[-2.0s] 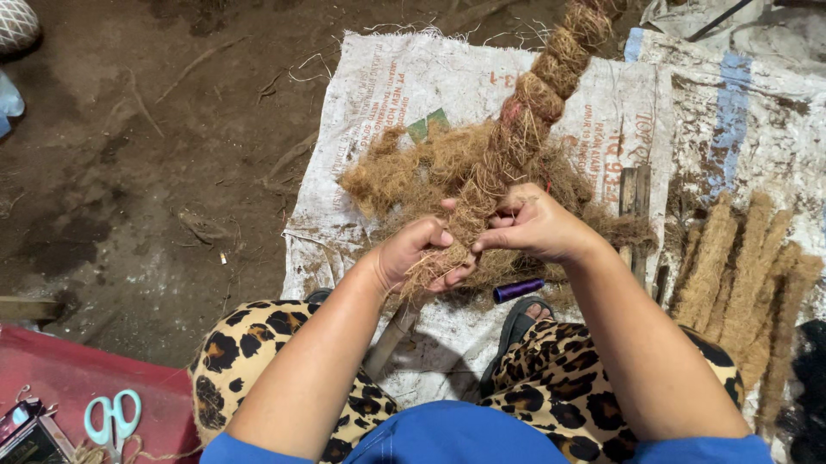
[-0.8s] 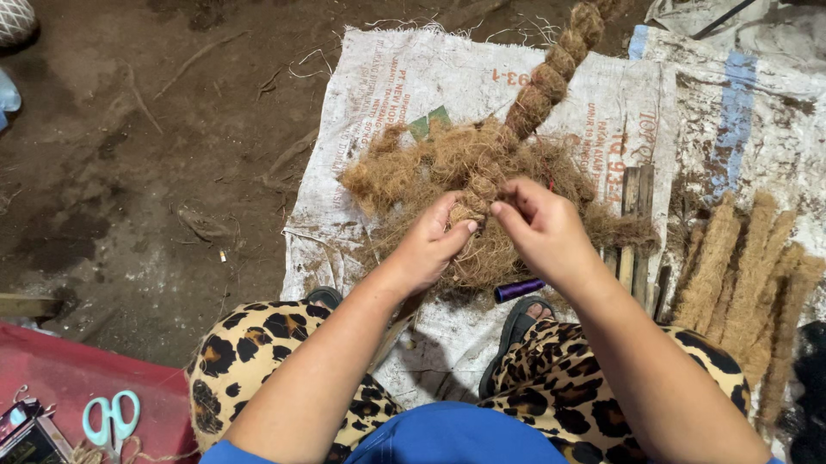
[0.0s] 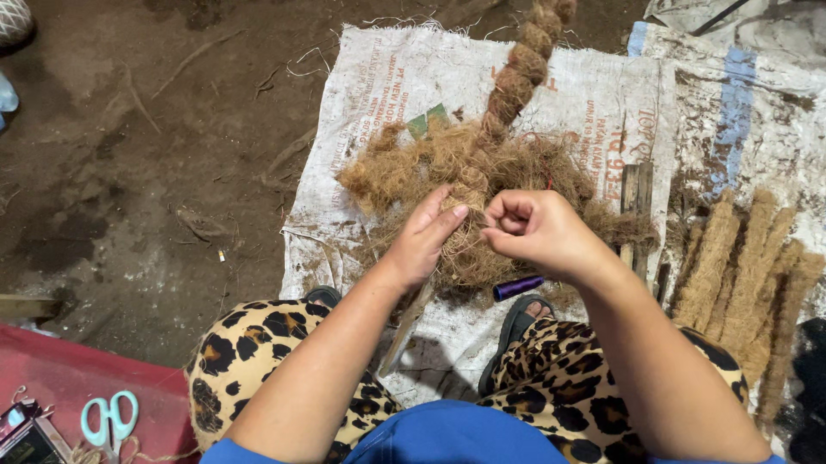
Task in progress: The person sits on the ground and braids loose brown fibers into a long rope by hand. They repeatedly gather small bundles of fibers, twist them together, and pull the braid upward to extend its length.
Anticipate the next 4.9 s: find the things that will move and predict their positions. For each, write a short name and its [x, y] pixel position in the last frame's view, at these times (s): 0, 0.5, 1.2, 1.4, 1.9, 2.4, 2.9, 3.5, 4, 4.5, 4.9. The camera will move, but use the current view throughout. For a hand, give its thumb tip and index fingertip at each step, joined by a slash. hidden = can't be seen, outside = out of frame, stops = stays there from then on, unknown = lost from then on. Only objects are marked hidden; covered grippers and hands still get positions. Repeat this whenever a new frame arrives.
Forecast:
coir-wrapped wooden stick: [476, 174] [478, 175] [470, 167] [455, 169] [452, 166] [451, 160] [457, 161] [481, 170] [488, 177] [475, 160] [450, 162]
left hand: [459, 209]/[452, 186] [464, 212]/[461, 199] [456, 204]/[450, 190] [443, 194]/[429, 173] [437, 195]/[427, 175] [435, 192]/[415, 180] [454, 210]/[425, 170] [445, 229]/[473, 237] [448, 231]/[482, 247] [455, 203]/[471, 215] [432, 183]/[439, 177]
right hand: [484, 237]/[493, 237] [505, 254]/[502, 252] [468, 234]/[483, 208] [468, 228]/[471, 230] [472, 239]/[481, 227] [467, 210]/[471, 230] [481, 207]/[497, 226] [473, 231]/[506, 226] [480, 233]/[491, 227] [464, 209]/[471, 201] [518, 180]/[507, 203]

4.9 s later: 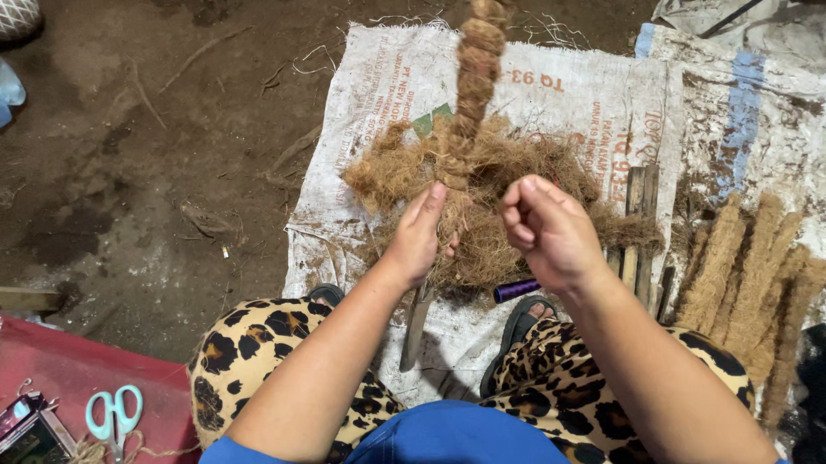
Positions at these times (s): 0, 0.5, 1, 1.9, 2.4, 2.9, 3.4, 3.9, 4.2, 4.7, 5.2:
coir-wrapped wooden stick: [456, 161] [459, 166] [453, 162] [451, 158] [435, 160] [426, 144] [398, 141] [529, 167] [539, 173] [532, 168] [512, 156]
left hand: [438, 182]/[444, 176] [430, 187]/[426, 177] [428, 183]/[431, 172] [451, 211]/[444, 208] [437, 201]/[430, 190] [436, 182]/[421, 179] [407, 169]/[405, 158] [479, 263]/[465, 254] [474, 275]/[461, 267] [467, 266]/[467, 258] [460, 253]/[455, 244]
right hand: [524, 180]/[513, 203] [483, 198]/[477, 206] [470, 206]/[486, 219] [468, 206]/[481, 216] [509, 177]/[501, 188] [439, 257]/[461, 226] [492, 301]/[492, 298] [559, 172]/[523, 122] [557, 196]/[533, 188] [584, 155]/[530, 118] [549, 129]/[513, 99]

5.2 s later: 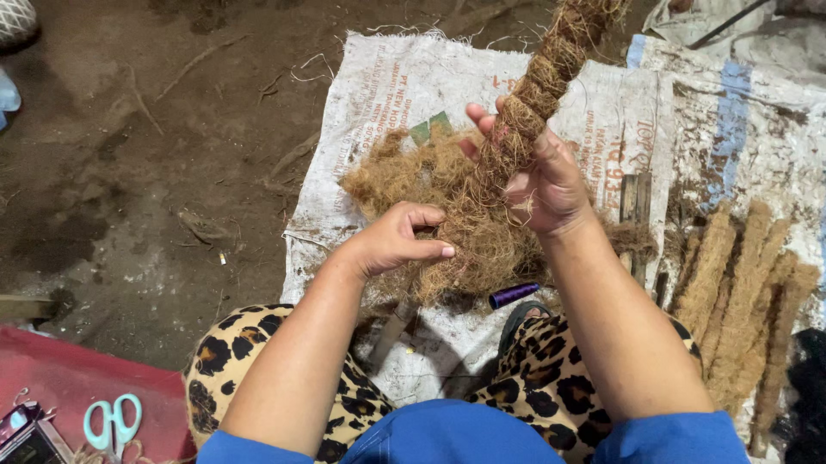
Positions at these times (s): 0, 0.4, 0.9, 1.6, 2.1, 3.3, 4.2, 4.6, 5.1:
coir-wrapped wooden stick: [501, 157] [501, 164] [438, 151] [461, 144] [454, 145] [451, 150] [413, 145] [381, 153] [369, 151]
clump of loose coir fiber: hidden hidden hidden hidden hidden [487, 175] [531, 147] [580, 131] [479, 215]
left hand: [451, 253]/[446, 244] [451, 253]/[433, 245] [428, 208]/[411, 196] [432, 218]/[418, 188] [433, 213]/[413, 178] [442, 205]/[439, 192] [415, 193]/[411, 180] [391, 172]/[384, 167] [380, 158]/[352, 155]
right hand: [536, 130]/[500, 101] [549, 117]/[516, 98] [488, 134]/[479, 144] [446, 263]/[446, 252] [458, 194]/[465, 190] [482, 190]/[480, 161] [559, 143]/[567, 139] [597, 120]/[604, 95] [509, 215]/[499, 187]

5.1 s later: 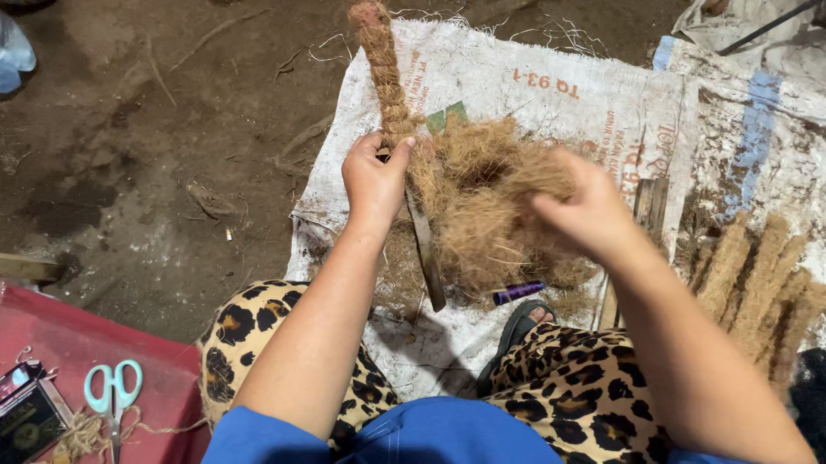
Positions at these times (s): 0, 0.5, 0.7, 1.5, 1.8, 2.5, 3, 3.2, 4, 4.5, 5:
coir-wrapped wooden stick: [399, 131] [405, 129] [402, 127] [407, 127] [411, 130] [406, 130] [411, 130] [410, 131] [410, 130] [407, 133] [422, 131]
clump of loose coir fiber: [510, 206] [461, 188] [454, 193] [449, 194] [445, 194] [446, 191] [436, 195] [435, 195] [436, 194] [433, 194] [444, 185]
left hand: [411, 139]/[380, 135] [420, 142]/[390, 141] [417, 144]/[398, 151] [422, 142]/[403, 166] [427, 145]/[409, 156] [421, 146]/[394, 144] [429, 152]/[396, 147] [428, 153]/[393, 148] [428, 151]/[396, 147] [424, 151]/[416, 155] [439, 156]/[432, 159]
right hand: [542, 209]/[533, 179] [465, 188]/[470, 186] [467, 186]/[463, 188] [451, 207]/[473, 202] [452, 201]/[460, 184] [466, 214]/[454, 184] [440, 228]/[441, 172] [437, 227]/[441, 182] [446, 214]/[447, 171] [447, 209]/[450, 169] [444, 208]/[460, 160]

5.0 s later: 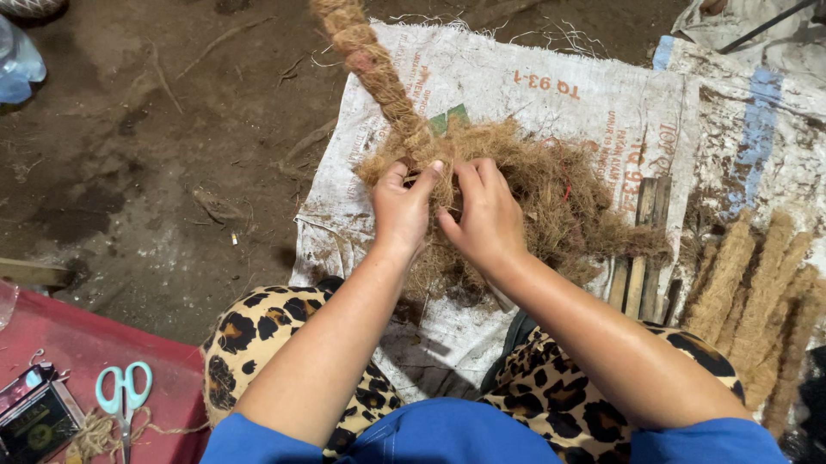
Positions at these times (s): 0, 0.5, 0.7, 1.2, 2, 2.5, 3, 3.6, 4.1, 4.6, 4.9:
coir-wrapped wooden stick: [419, 139] [420, 140] [427, 143] [437, 146] [487, 145] [487, 148] [491, 142] [462, 149] [450, 149] [440, 151] [428, 152]
left hand: [437, 163]/[431, 166] [441, 169]/[435, 172] [446, 171]/[436, 172] [444, 176]/[435, 173] [469, 212]/[441, 177] [449, 180]/[430, 161] [498, 217]/[462, 156] [454, 187]/[439, 172] [462, 184]/[461, 167] [464, 191]/[456, 175] [449, 178]/[442, 166]
right hand: [443, 214]/[458, 166] [445, 210]/[459, 189] [453, 207]/[460, 192] [454, 207]/[443, 176] [476, 190]/[473, 164] [473, 187]/[477, 165] [473, 185]/[480, 171] [466, 195]/[473, 169] [468, 193]/[468, 181] [469, 194]/[465, 181] [481, 198]/[473, 172]

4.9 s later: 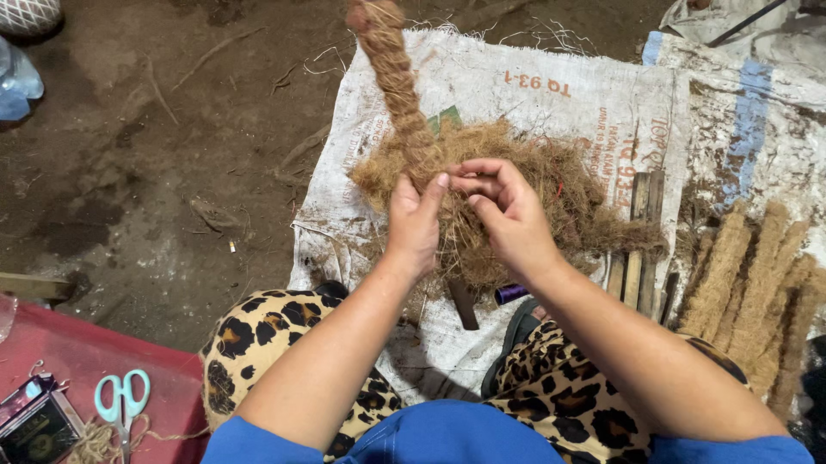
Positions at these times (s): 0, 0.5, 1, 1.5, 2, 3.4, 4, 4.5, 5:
coir-wrapped wooden stick: [422, 155] [405, 150] [400, 151] [405, 151] [390, 154] [398, 151] [407, 146] [404, 141] [414, 145]
left hand: [443, 180]/[436, 168] [424, 159]/[424, 147] [418, 160]/[405, 151] [422, 161]/[409, 157] [410, 165]/[412, 171] [418, 163]/[432, 168] [425, 164]/[401, 155] [420, 151]/[384, 152] [432, 157]/[391, 152]
right hand: [475, 199]/[466, 174] [470, 236]/[465, 207] [465, 231]/[456, 223] [431, 254]/[427, 236] [436, 235]/[430, 205] [443, 226]/[448, 196] [433, 224]/[436, 200] [443, 215]/[442, 197] [430, 231]/[436, 191]

